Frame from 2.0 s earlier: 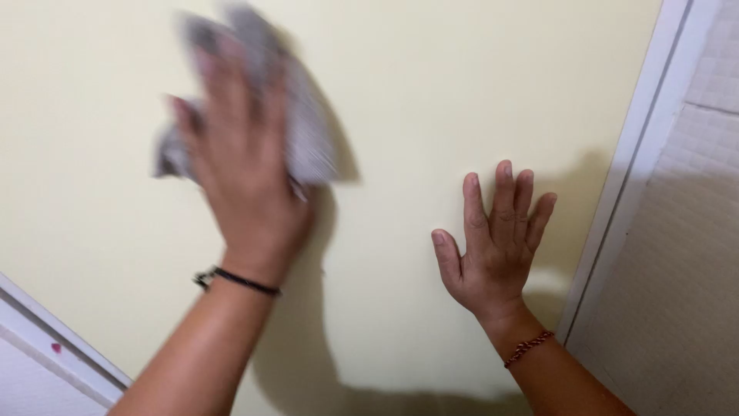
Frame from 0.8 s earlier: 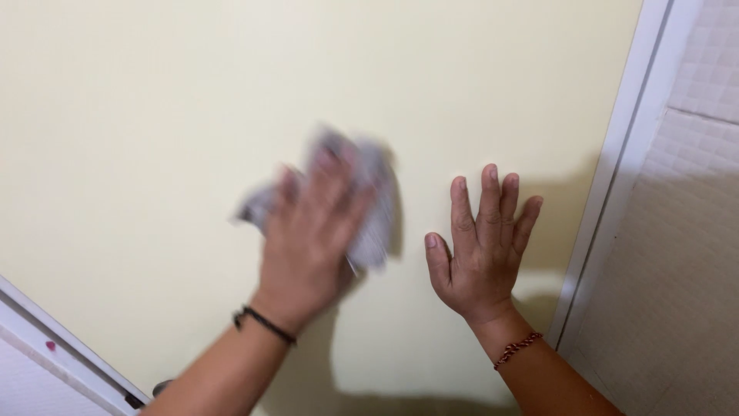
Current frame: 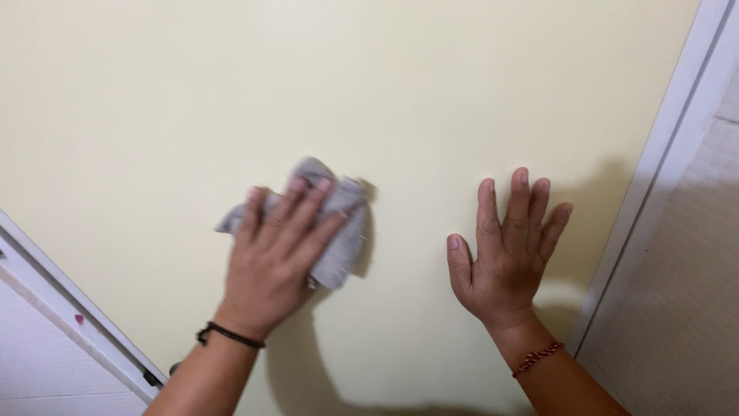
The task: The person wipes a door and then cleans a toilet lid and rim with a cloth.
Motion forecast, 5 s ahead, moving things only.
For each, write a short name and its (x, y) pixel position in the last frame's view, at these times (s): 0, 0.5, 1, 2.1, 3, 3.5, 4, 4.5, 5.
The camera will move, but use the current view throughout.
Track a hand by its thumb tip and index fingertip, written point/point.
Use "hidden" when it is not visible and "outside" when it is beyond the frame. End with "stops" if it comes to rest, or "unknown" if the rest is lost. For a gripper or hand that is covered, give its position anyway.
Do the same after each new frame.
grey cloth: (306, 222) (331, 218) (345, 200) (340, 193) (266, 118) (267, 108) (280, 105) (269, 94) (346, 170)
left hand: (321, 238)/(340, 199) (339, 239)/(375, 203) (351, 212)/(378, 169) (344, 205)/(380, 164) (299, 149)/(292, 87) (296, 145)/(293, 79) (301, 138)/(315, 79) (302, 136)/(309, 68) (358, 192)/(392, 153)
right hand: (455, 231)/(488, 181) (461, 233)/(493, 185) (461, 237)/(495, 188) (461, 234)/(493, 184) (460, 234)/(493, 185) (461, 233)/(494, 183) (465, 230)/(500, 181) (466, 230)/(499, 183) (470, 233)/(506, 183)

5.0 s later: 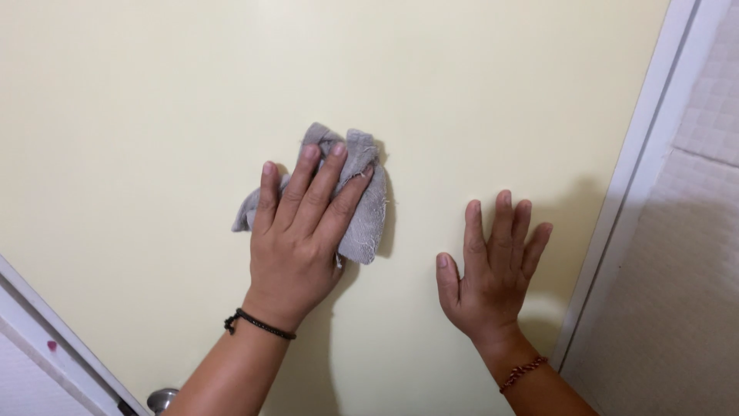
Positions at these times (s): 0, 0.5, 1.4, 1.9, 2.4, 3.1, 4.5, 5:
grey cloth: (323, 194) (281, 158) (239, 175) (280, 133) (247, 170) (206, 218) (364, 155) (387, 135)
left hand: (335, 215)/(368, 177) (299, 192)/(321, 138) (276, 201)/(246, 133) (194, 247)/(135, 176) (186, 246)/(130, 181) (172, 241)/(132, 182) (171, 237)/(132, 178) (167, 236)/(127, 178)
right hand: (445, 250)/(476, 203) (447, 256)/(476, 208) (244, 250)/(241, 156) (270, 181)/(251, 123) unknown

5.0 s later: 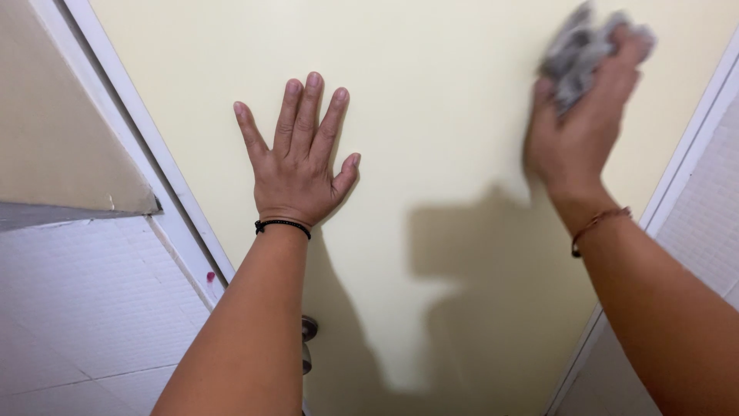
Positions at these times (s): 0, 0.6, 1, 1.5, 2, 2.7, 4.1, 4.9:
grey cloth: (591, 55) (456, 129) (573, 30) (600, 27) (607, 21) (485, 76) (536, 69) (451, 127)
left hand: (352, 151)/(343, 88) (351, 150)/(341, 88) (351, 150)/(341, 90) (349, 153)/(340, 93) (349, 155)/(339, 96) (350, 154)/(341, 93) (351, 153)/(342, 94) (367, 150)/(349, 99)
right hand: (533, 106)/(573, 70) (452, 139)/(468, 119) (518, 74)/(559, 36) (537, 58)/(591, 15) (548, 45)/(584, 14) (482, 100)/(474, 61) (542, 95)/(526, 62) unknown

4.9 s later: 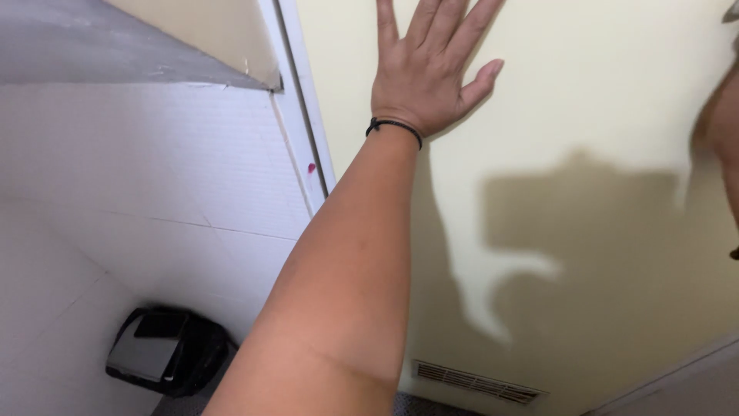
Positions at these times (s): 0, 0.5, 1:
grey cloth: (623, 44) (540, 78) (539, 122)

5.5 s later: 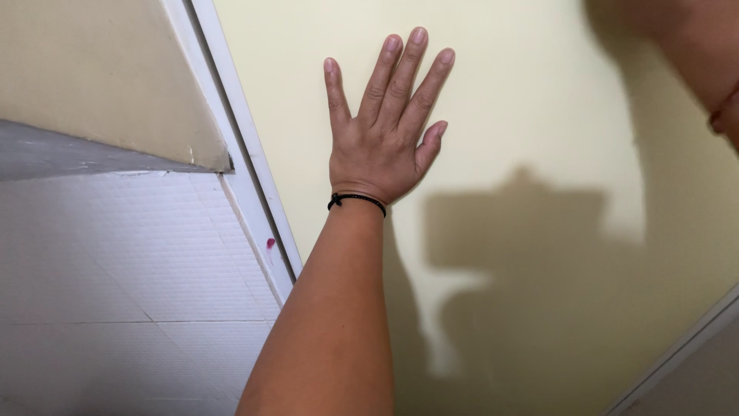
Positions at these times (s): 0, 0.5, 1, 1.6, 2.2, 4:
grey cloth: hidden hidden (551, 15) (518, 134) (585, 145) hidden

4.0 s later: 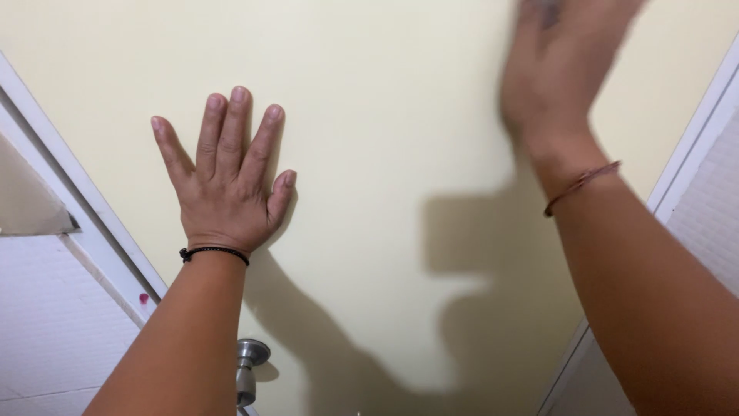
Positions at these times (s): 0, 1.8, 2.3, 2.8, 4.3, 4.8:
grey cloth: hidden (516, 173) outside outside hidden hidden
right hand: (470, 55)/(469, 21) (516, 194)/(513, 181) outside outside unknown

